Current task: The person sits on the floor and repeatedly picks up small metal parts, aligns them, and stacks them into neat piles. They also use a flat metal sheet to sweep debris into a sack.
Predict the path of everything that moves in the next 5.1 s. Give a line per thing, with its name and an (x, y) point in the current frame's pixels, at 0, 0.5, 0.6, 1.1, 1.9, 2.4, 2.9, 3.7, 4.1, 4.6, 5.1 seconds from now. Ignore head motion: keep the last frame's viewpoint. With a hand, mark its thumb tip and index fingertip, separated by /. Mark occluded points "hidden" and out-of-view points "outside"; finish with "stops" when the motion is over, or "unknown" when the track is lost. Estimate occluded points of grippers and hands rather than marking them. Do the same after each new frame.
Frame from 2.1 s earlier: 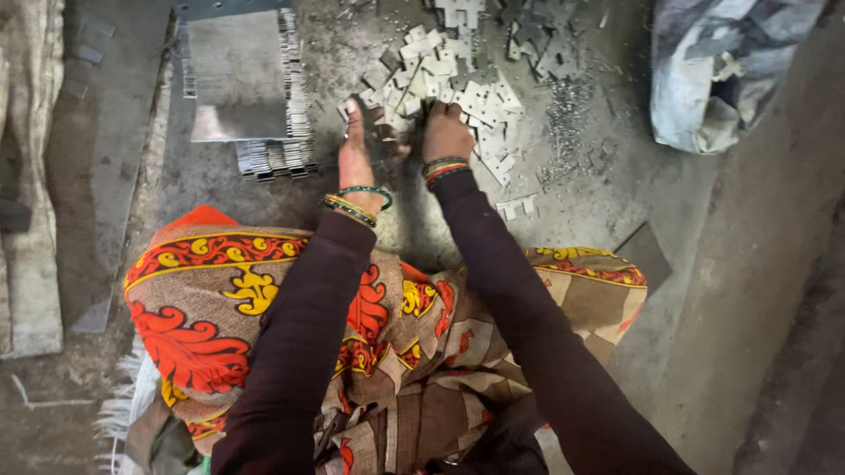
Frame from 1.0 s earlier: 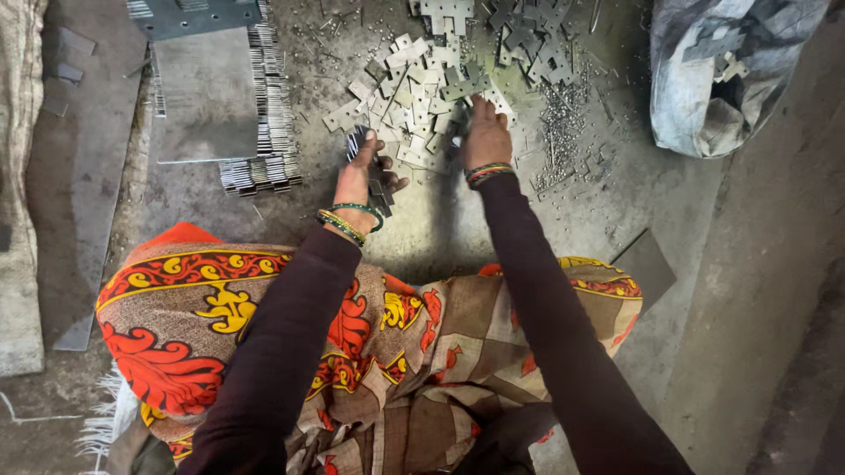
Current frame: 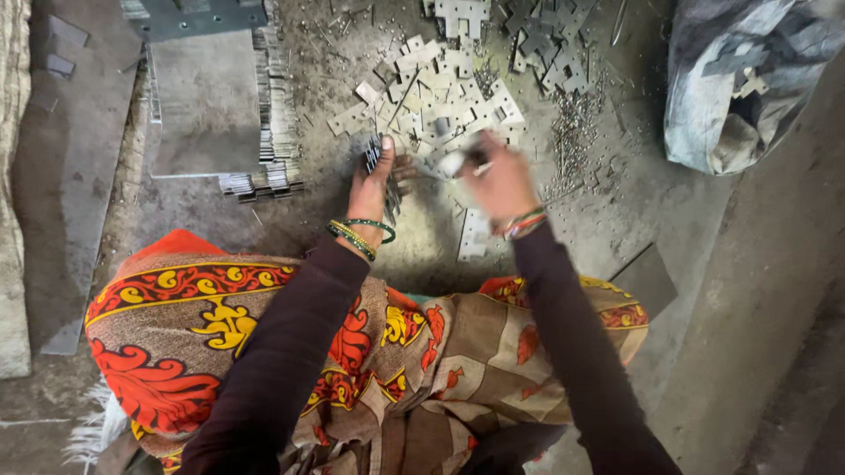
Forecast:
thick stack of notched metal plates: (384, 177) (384, 178) (387, 180) (381, 180) (411, 208) (418, 213) (430, 221) (414, 199) (431, 211) (416, 170) (407, 159)
notched metal plate: (474, 234) (474, 234) (474, 234) (474, 234) (474, 234) (484, 215) hidden hidden hidden hidden hidden
left hand: (385, 143)/(395, 152) (375, 132)/(401, 149) (372, 136)/(404, 153) (387, 149)/(399, 157) (410, 158)/(438, 182) (431, 181)/(442, 186) (436, 189)/(458, 202) (427, 175)/(433, 174) (430, 184)/(452, 191) (409, 150)/(429, 145) (400, 134)/(418, 139)
right hand: (465, 166)/(471, 150) (494, 118)/(503, 98) (480, 132)/(484, 108) (476, 169)/(479, 146) (505, 164)/(506, 147) (491, 222)/(499, 210) (500, 199)/(525, 182) (518, 193)/(528, 175) (509, 147)/(507, 117) (498, 127)/(512, 91) (505, 115)/(506, 103)

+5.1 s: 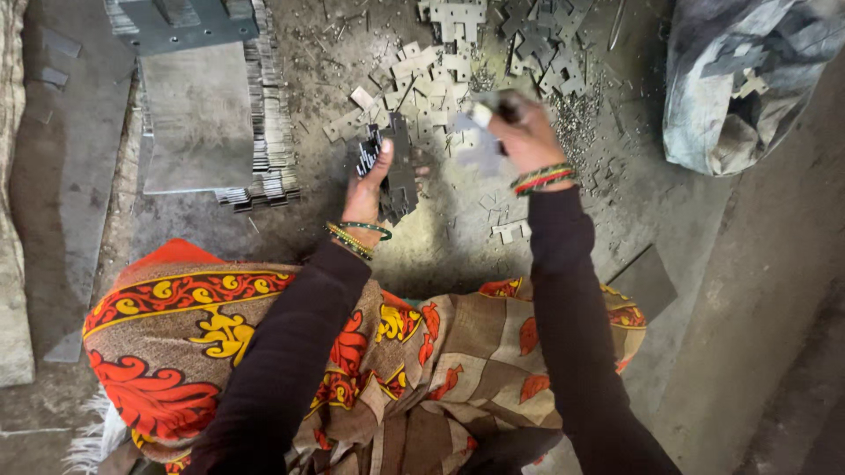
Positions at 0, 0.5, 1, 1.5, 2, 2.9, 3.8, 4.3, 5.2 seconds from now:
thick stack of notched metal plates: (392, 169) (353, 168) (352, 170) (355, 175) (365, 166) (374, 172) (395, 183) (391, 173) (353, 157)
left hand: (384, 145)/(403, 149) (327, 150)/(355, 137) (324, 152)/(350, 144) (334, 150)/(357, 142) (345, 146)/(371, 141) (334, 155)/(391, 145) (386, 157)/(399, 163) (409, 173)/(393, 147) (326, 147)/(345, 128)
right hand: (490, 124)/(491, 112) (449, 179)/(482, 155) (474, 187)/(472, 157) (504, 196)/(497, 167) (475, 182)/(477, 159) (515, 168)/(533, 154) (489, 218)/(497, 177) (445, 223)/(438, 203) (424, 141)/(422, 128)

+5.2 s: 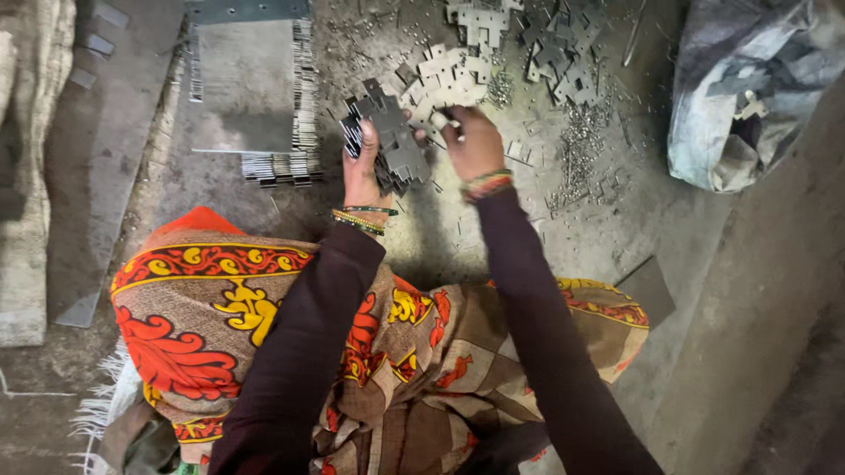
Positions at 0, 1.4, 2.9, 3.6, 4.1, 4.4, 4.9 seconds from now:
thick stack of notched metal plates: (387, 137) (381, 133) (382, 125) (392, 134) (396, 127) (401, 130) (405, 132)
left hand: (363, 124)/(380, 109) (356, 119)/(400, 103) (364, 109)/(385, 92) (361, 112)/(404, 104) (374, 122)/(396, 101) (373, 117)/(393, 107) (363, 115)/(417, 103)
right hand: (451, 131)/(450, 118) (431, 156)/(417, 133) (474, 125)/(493, 119) (453, 173)/(480, 141) (482, 135)/(484, 126) (487, 128)/(497, 117) (464, 112)/(509, 73)

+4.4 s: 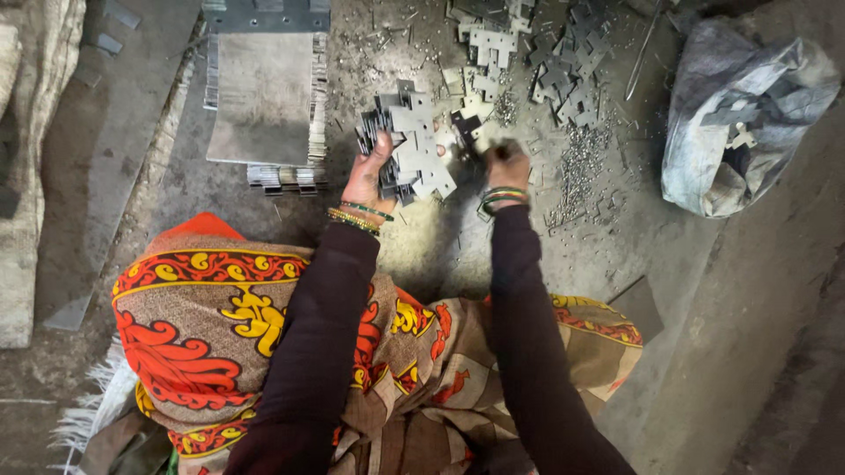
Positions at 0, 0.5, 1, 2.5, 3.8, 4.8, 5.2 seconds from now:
thick stack of notched metal plates: (407, 144) (412, 145) (405, 134) (373, 195) (429, 201) (427, 196) (431, 124)
left hand: (381, 130)/(399, 121) (372, 128)/(424, 118) (373, 122)/(388, 117) (310, 183)/(359, 154) (429, 237)/(383, 160) (418, 221)/(414, 165) (403, 165)/(391, 81)
right hand: (485, 145)/(495, 135) (463, 129)/(507, 94) (486, 95)/(487, 90) (532, 212)/(542, 205) (441, 227)/(449, 176) (428, 218)/(456, 168) (419, 172)/(462, 98)

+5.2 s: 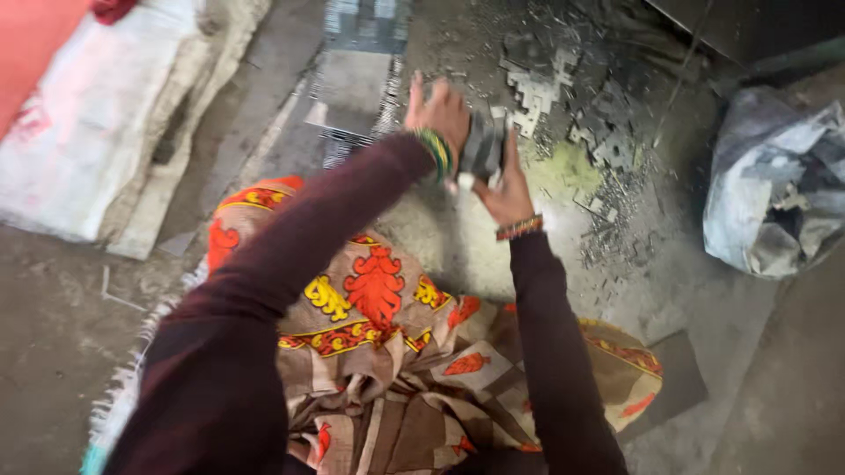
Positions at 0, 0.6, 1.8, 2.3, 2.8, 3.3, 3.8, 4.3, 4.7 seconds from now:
thick stack of notched metal plates: (482, 148) (362, 61) hidden hidden hidden hidden hidden hidden hidden
thin stack of notched metal plates: hidden hidden (465, 164) (454, 162) (444, 163) (446, 167) (468, 154) (460, 164) (435, 169)
left hand: (454, 180)/(455, 112) (357, 110)/outside (485, 164)/(485, 156) (469, 146)/(479, 162) (457, 148)/(462, 162) (450, 143)/(461, 162) (453, 121)/(493, 143) (454, 134)/(479, 151) (436, 139)/(446, 154)
right hand: (466, 185)/(510, 128) (367, 91)/(411, 4) (549, 163)/(553, 131) (516, 173)/(521, 170) (525, 161)/(535, 161) (505, 163)/(524, 147) (539, 134)/(524, 101) (551, 171)/(561, 154) (635, 193)/(633, 190)

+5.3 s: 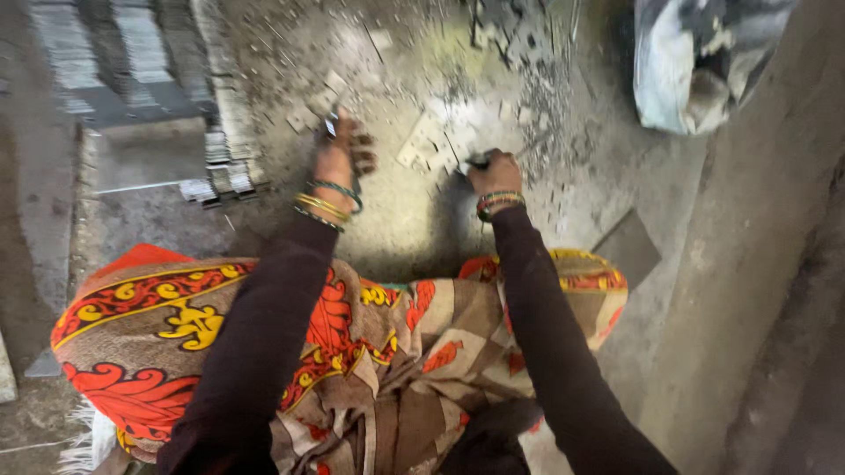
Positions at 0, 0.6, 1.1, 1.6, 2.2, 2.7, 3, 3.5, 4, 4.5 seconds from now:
thin stack of notched metal plates: (338, 142) (360, 135) (354, 149) (352, 147) (348, 138) (362, 117) (363, 124) (355, 124) (342, 115) (345, 116)
left hand: (340, 109)/(362, 124) (363, 110)/(378, 131) (343, 100)/(366, 126) (337, 96)/(367, 123) (354, 109)/(366, 115) (350, 84)/(376, 96) (350, 89)/(379, 101) (344, 89)/(374, 98) (327, 77)/(360, 88) (323, 74)/(360, 82)
right hand: (473, 168)/(490, 157) (437, 148)/(443, 135) (439, 168)/(451, 153) (450, 132)/(434, 115) (439, 144)/(448, 127) outside (490, 25)/outside (476, 4)/outside outside outside

